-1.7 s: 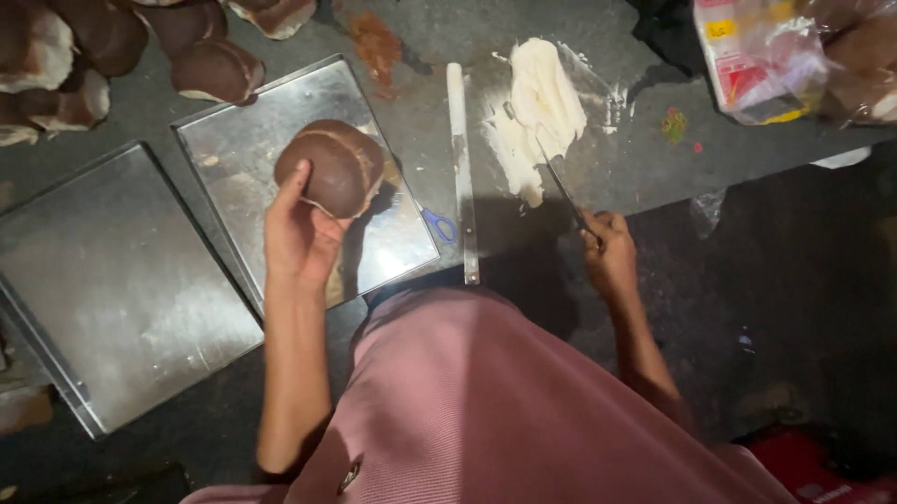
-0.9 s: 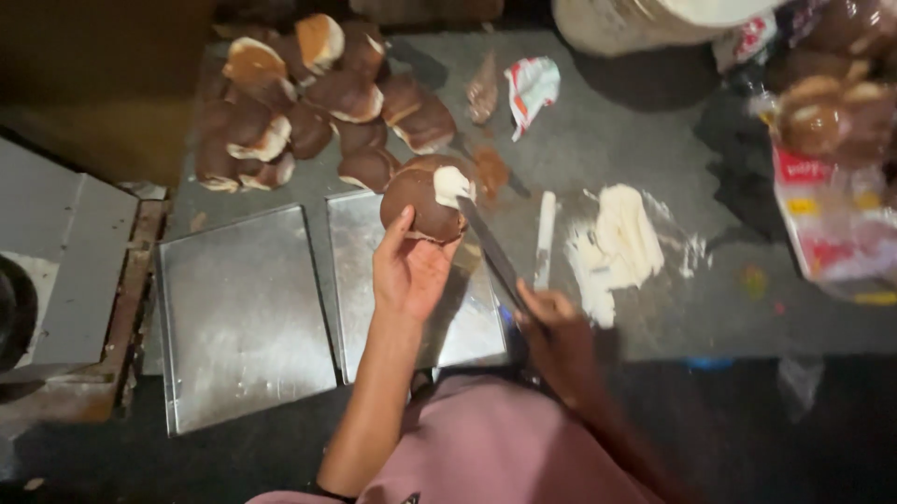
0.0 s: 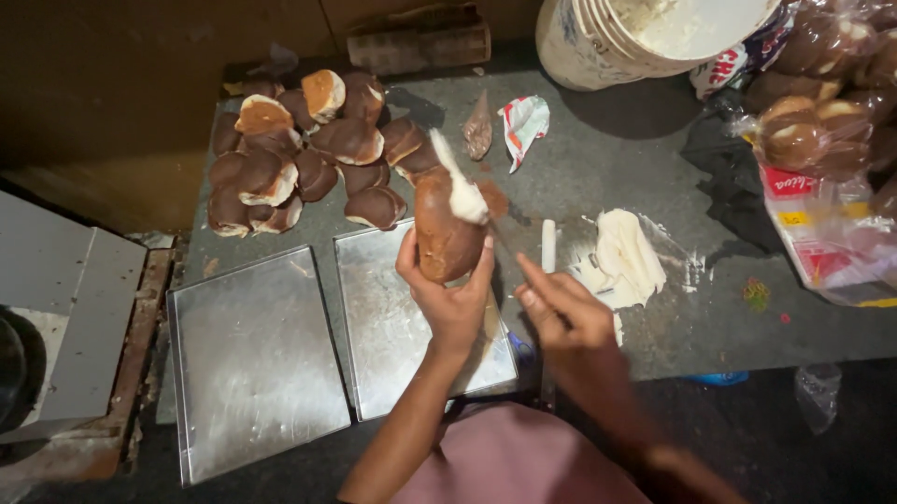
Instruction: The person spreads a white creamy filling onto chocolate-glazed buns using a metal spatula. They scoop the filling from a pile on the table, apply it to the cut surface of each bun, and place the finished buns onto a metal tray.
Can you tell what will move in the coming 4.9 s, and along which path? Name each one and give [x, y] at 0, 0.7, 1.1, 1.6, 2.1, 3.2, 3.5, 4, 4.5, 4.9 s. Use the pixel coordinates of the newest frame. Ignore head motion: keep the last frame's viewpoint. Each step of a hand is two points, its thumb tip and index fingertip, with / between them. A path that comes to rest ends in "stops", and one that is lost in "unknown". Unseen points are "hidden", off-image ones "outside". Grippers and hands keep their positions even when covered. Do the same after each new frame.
serrated knife with black handle: [512, 252] [529, 233] [525, 259] [503, 252] [471, 268] [512, 262] [487, 252] [453, 231] [481, 230] [496, 207]
chocolate-glazed bun: [448, 227] [449, 232] [431, 224] [417, 228] [391, 227] [405, 203] [410, 211] [413, 202] [407, 201] [396, 194]
left hand: [487, 248]/[415, 227] [482, 255]/[407, 230] [467, 247]/[388, 225] [453, 254]/[373, 234] [429, 247]/[357, 235] [417, 231]/[380, 197] [434, 229]/[370, 209] [443, 219]/[383, 201] [423, 218]/[387, 199] [417, 217]/[377, 202]
right hand: [527, 296]/[523, 255] [538, 285]/[540, 248] [547, 304]/[542, 267] [518, 290]/[514, 255] [483, 292]/[475, 266] [521, 289]/[509, 266] [494, 279]/[479, 260] [471, 280]/[466, 244] [489, 266]/[491, 236] [503, 249]/[508, 219]

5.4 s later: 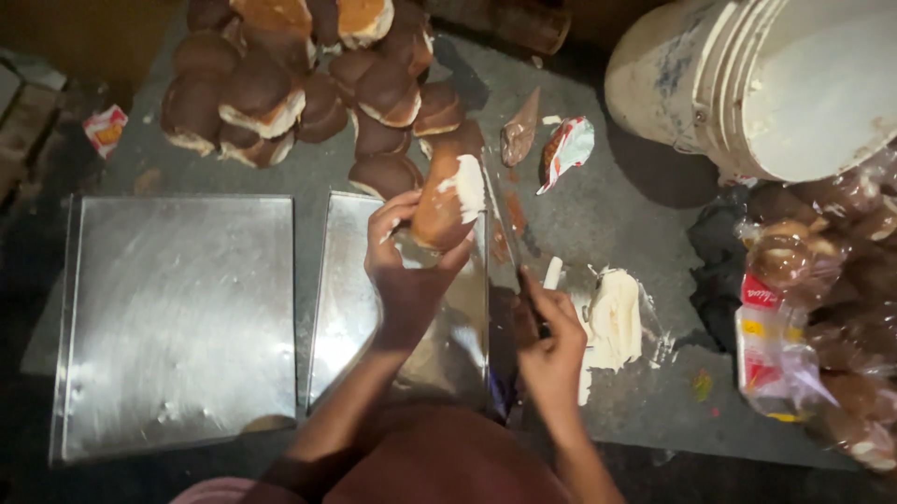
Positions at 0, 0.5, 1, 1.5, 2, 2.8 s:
serrated knife with black handle: [516, 266] [533, 282] [529, 289] [515, 292] [503, 292] [618, 314]
chocolate-glazed bun: [448, 199] [444, 203] [439, 211] [419, 209] [440, 222] [453, 242]
left hand: [469, 235]/[418, 205] [466, 235]/[416, 199] [456, 250]/[404, 216] [439, 245]/[376, 204] [461, 256]/[403, 228] [431, 228]/[437, 222]
right hand: [517, 305]/[524, 268] [538, 304]/[529, 274] [534, 314]/[529, 284] [528, 324]/[515, 294] [511, 337]/[507, 298] [608, 359]/[620, 330]

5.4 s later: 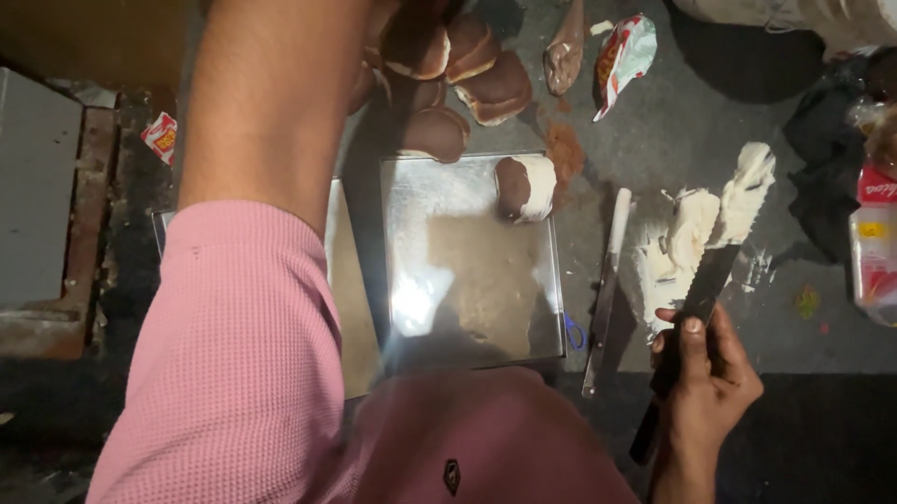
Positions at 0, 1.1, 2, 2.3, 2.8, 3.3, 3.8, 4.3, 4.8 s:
serrated knife with black handle: [705, 291] [690, 290] [732, 364] [711, 369] [648, 305] [605, 315] [646, 293] [588, 355] [647, 303]
chocolate-glazed bun: [433, 134] [433, 134] [439, 134] [444, 146] [533, 249] [553, 248] [569, 241] [561, 232] [580, 276]
right hand: [692, 319]/[703, 289] [682, 317]/[692, 288] [728, 373]/[744, 351] [701, 376]/[711, 353] [661, 353]/[660, 323] [617, 359]/[620, 327] [673, 341]/[655, 285] [625, 412]/[622, 378] [669, 352]/[646, 300]

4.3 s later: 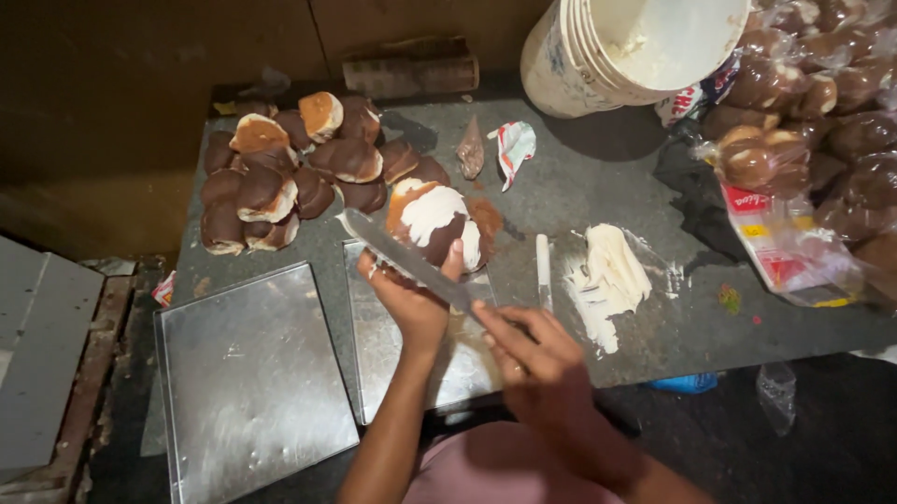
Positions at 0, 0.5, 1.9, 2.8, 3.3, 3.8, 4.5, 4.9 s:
serrated knife with black handle: [455, 295] [521, 277] [485, 306] [476, 298] [558, 265] [641, 287] [687, 268] [685, 323]
chocolate-glazed bun: [428, 224] [443, 245] [445, 248] [432, 253] [388, 261] [419, 254] [426, 251] [426, 251]
left hand: [456, 248]/[381, 234] [468, 269]/[396, 247] [476, 262]/[407, 259] [461, 268]/[399, 257] [380, 268]/[371, 255] [398, 247]/[417, 246] [358, 171]/[338, 175] [385, 157]/[335, 147]
right hand: [496, 337]/[482, 306] [545, 308]/[525, 279] [525, 344]/[509, 316] [505, 336]/[491, 303] [560, 298]/[562, 267] [637, 335]/[648, 313] [673, 322]/[692, 298] [673, 350]/[694, 332]

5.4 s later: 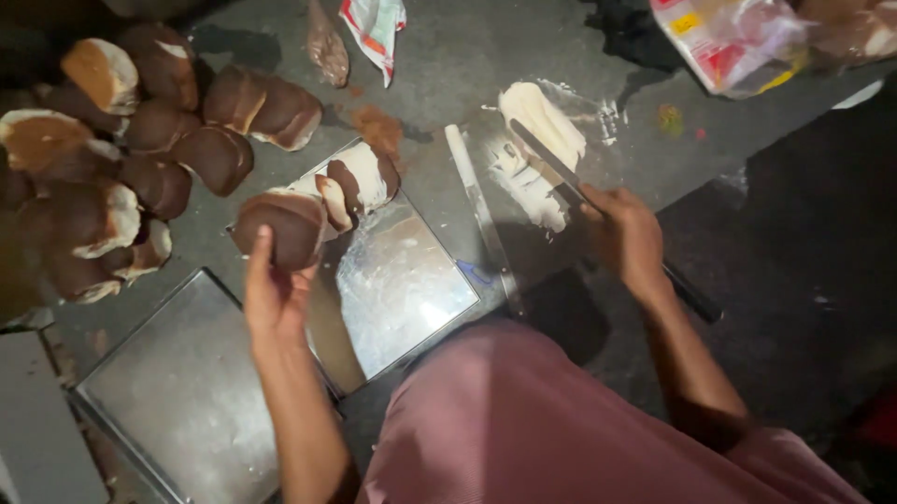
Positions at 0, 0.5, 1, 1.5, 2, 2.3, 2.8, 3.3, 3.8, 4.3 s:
serrated knife with black handle: [596, 206] [558, 233] [372, 210] [423, 196] [355, 171] [372, 195] [350, 245] [542, 165] [530, 206] [457, 202]
chocolate-glazed bun: [282, 230] [330, 237] [308, 224] [210, 219] [233, 202] [223, 200] [274, 202] [256, 215] [309, 201] [343, 244]
left hand: [263, 231]/[273, 215] [308, 251]/[323, 222] [271, 239]/[294, 199] [250, 229]/[177, 217] [296, 206]/[195, 222] [287, 197]/[186, 220] [317, 209]/[237, 214] [299, 244]/[223, 213] [312, 239]/[278, 176] [308, 262]/[308, 195]
right hand: [589, 211]/[585, 187] [581, 251]/[567, 240] [404, 241]/[387, 208] [442, 216]/[426, 191] [384, 206]/[362, 176] [401, 216]/[376, 192] [387, 271]/[363, 244] [560, 207]/[557, 176] [555, 242]/[547, 221] [493, 225]/[473, 195]

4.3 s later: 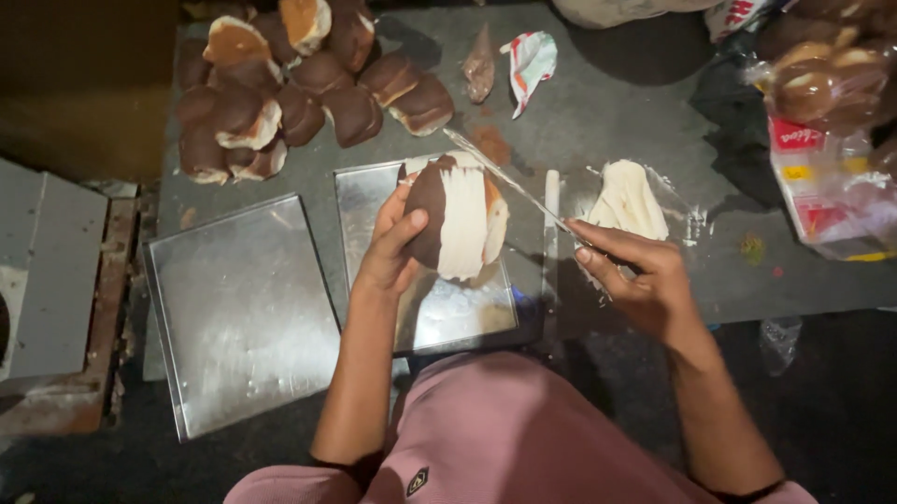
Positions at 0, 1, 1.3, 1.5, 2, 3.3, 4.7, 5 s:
serrated knife with black handle: [561, 224] [486, 240] [514, 209] [511, 215] [484, 216] [589, 226] [632, 300] [582, 297]
chocolate-glazed bun: [454, 216] [424, 176] [406, 169] [420, 165] [418, 170] [387, 185] hidden [391, 190]
chocolate-glazed bun: [247, 118] [247, 118] [247, 118] [247, 118] [247, 118] [247, 118] [384, 203] [459, 216]
left hand: [423, 216]/[437, 169] [448, 213]/[386, 192] [424, 189]/[370, 186] [440, 191]/[386, 190] [452, 190]/[390, 194] [366, 173]/[368, 201] [368, 200]/[378, 194] [445, 212]/[454, 206]
right hand: [582, 256]/[578, 223] [512, 283]/[499, 250] [524, 257]/[519, 227] [530, 241]/[506, 227] [502, 256]/[499, 222] [583, 267]/[598, 244] [641, 318]/[638, 298] [597, 325]/[588, 304]

